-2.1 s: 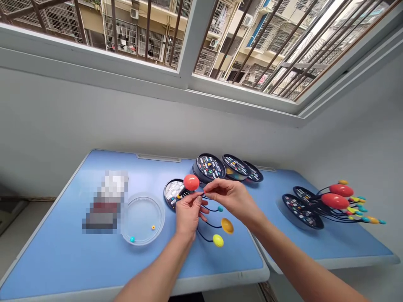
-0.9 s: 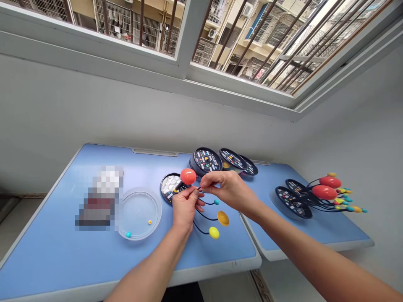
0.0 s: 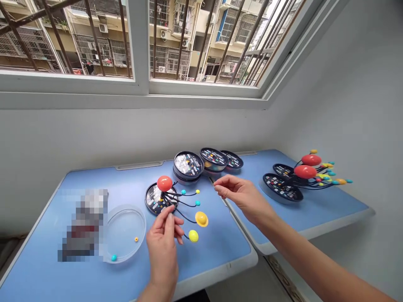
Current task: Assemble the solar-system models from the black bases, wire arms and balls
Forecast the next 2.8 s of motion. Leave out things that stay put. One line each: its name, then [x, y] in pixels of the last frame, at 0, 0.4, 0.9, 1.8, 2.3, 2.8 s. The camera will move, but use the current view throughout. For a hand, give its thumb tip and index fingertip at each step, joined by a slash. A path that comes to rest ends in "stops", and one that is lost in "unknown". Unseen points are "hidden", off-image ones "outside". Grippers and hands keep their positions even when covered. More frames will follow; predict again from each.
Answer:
left hand: [174, 211]/[173, 206] [172, 207]/[170, 201] [178, 196]/[177, 191] [176, 196]/[180, 195] stops
right hand: [213, 186]/[216, 188] [209, 187]/[210, 187] [179, 189]/[181, 189] [175, 193]/[182, 191] [174, 196]/[178, 192] [172, 197]/[179, 198]

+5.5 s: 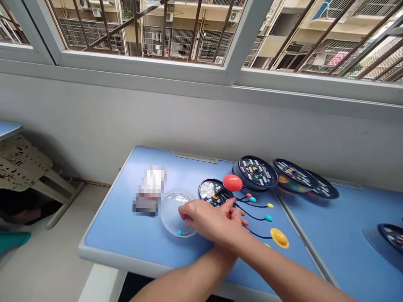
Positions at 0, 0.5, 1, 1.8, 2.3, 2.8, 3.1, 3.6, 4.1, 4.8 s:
solar-system model with black base and red sun: hidden [219, 192] [223, 193] [231, 196] [235, 195] stops
small teal ball: [179, 232] [183, 229] [277, 195] [290, 175] [277, 178] [270, 183] [267, 183] [262, 185] hidden hidden

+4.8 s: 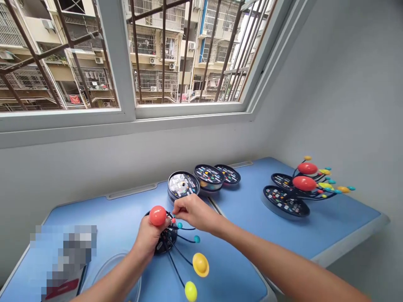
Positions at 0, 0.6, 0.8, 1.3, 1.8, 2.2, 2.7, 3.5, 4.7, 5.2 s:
solar-system model with black base and red sun: [162, 233] [161, 234] [161, 235] [160, 237] [155, 242] [154, 242] [155, 242] [159, 237] stops
small orange ball: outside outside outside outside hidden hidden hidden [172, 202] [165, 215] [166, 214]
left hand: [174, 219]/[171, 219] [174, 218]/[171, 218] [173, 219]/[170, 219] [170, 222]/[164, 228] [162, 234]/[162, 228] [162, 233]/[161, 225] [163, 229]/[160, 227] [166, 222]/[164, 222] [164, 224]/[163, 226] [164, 224]/[165, 225]
right hand: [179, 215]/[175, 221] [178, 215]/[175, 222] [178, 217]/[176, 223] [178, 210]/[170, 206] outside outside outside [171, 205]/[172, 199] [166, 218]/[166, 221] [166, 218]/[167, 220]

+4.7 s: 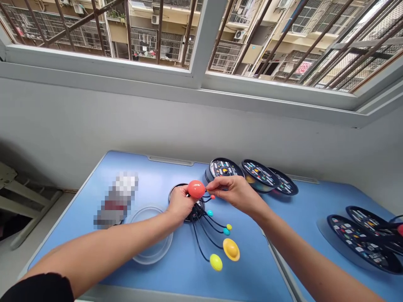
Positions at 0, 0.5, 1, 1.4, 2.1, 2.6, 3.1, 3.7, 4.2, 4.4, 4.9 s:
solar-system model with black base and red sun: [191, 205] [191, 205] [192, 205] [191, 204] [188, 203] [188, 201] [187, 186] [177, 206] [169, 257] [170, 252] [171, 240]
clear round plastic dish: [150, 238] [150, 238] [150, 238] [150, 238] [165, 240] [165, 239] [165, 239] [165, 239] hidden hidden hidden
small teal ball: [211, 191] [211, 191] [211, 191] [211, 191] [211, 191] [210, 191] [211, 171] [204, 177] [190, 223] [189, 219] [185, 207]
small red ball: [213, 197] [213, 197] [213, 197] [213, 197] [213, 197] [209, 196] [209, 189] [210, 178] [197, 223] [196, 219] [193, 208]
left hand: [202, 195]/[200, 197] [203, 196]/[202, 197] [202, 195]/[202, 195] [196, 200]/[198, 192] [156, 219]/[158, 207] [173, 191]/[171, 192] [174, 178]/[171, 184] [156, 213]/[154, 220] [154, 267]/[140, 277] [158, 266]/[140, 270] [155, 235]/[148, 238]
right hand: [209, 191]/[207, 193] [207, 190]/[206, 193] [207, 189]/[204, 190] [233, 208]/[231, 207] [211, 247]/[216, 222] [232, 244]/[229, 235] [234, 246]/[229, 239] [211, 232]/[211, 216] [207, 265]/[204, 255] [205, 250]/[203, 244] [194, 241]/[192, 230]

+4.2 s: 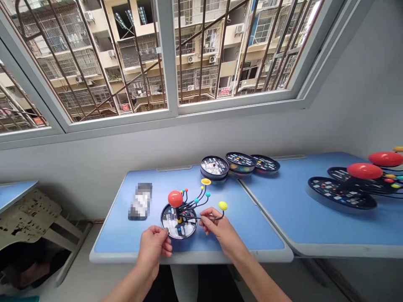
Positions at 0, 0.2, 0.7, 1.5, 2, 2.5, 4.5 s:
solar-system model with black base and red sun: [179, 219] [180, 217] [181, 214] [181, 211] [191, 206] [196, 211] hidden
small teal ball: [183, 190] [184, 190] [183, 187] [179, 184] [183, 182] [189, 184] hidden
small red ball: [186, 189] [187, 189] [187, 186] [184, 183] [189, 179] [196, 182] hidden
left hand: [171, 226]/[164, 235] [173, 224]/[164, 233] [170, 213]/[167, 218] [170, 206]/[167, 202] [179, 197]/[180, 202] [184, 198]/[185, 212] unknown
right hand: [200, 215]/[203, 217] [200, 210]/[203, 213] [194, 209]/[195, 208] [194, 202]/[192, 200] [197, 194]/[200, 196] [205, 211]/[202, 205] unknown

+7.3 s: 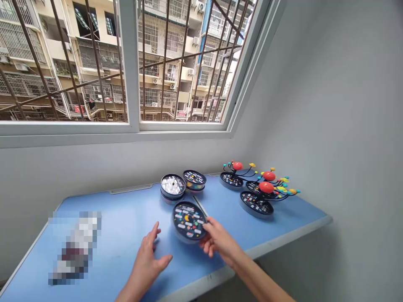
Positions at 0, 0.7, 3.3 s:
black printed round base lid: [190, 220] [143, 257] [156, 284]
clear round container of model parts: [188, 235] [145, 274] outside
left hand: [166, 254]/[159, 223] [141, 294]/[130, 239] outside/[121, 259]
right hand: [200, 223]/[199, 224] [157, 244]/[162, 254] [156, 239]/[160, 248]

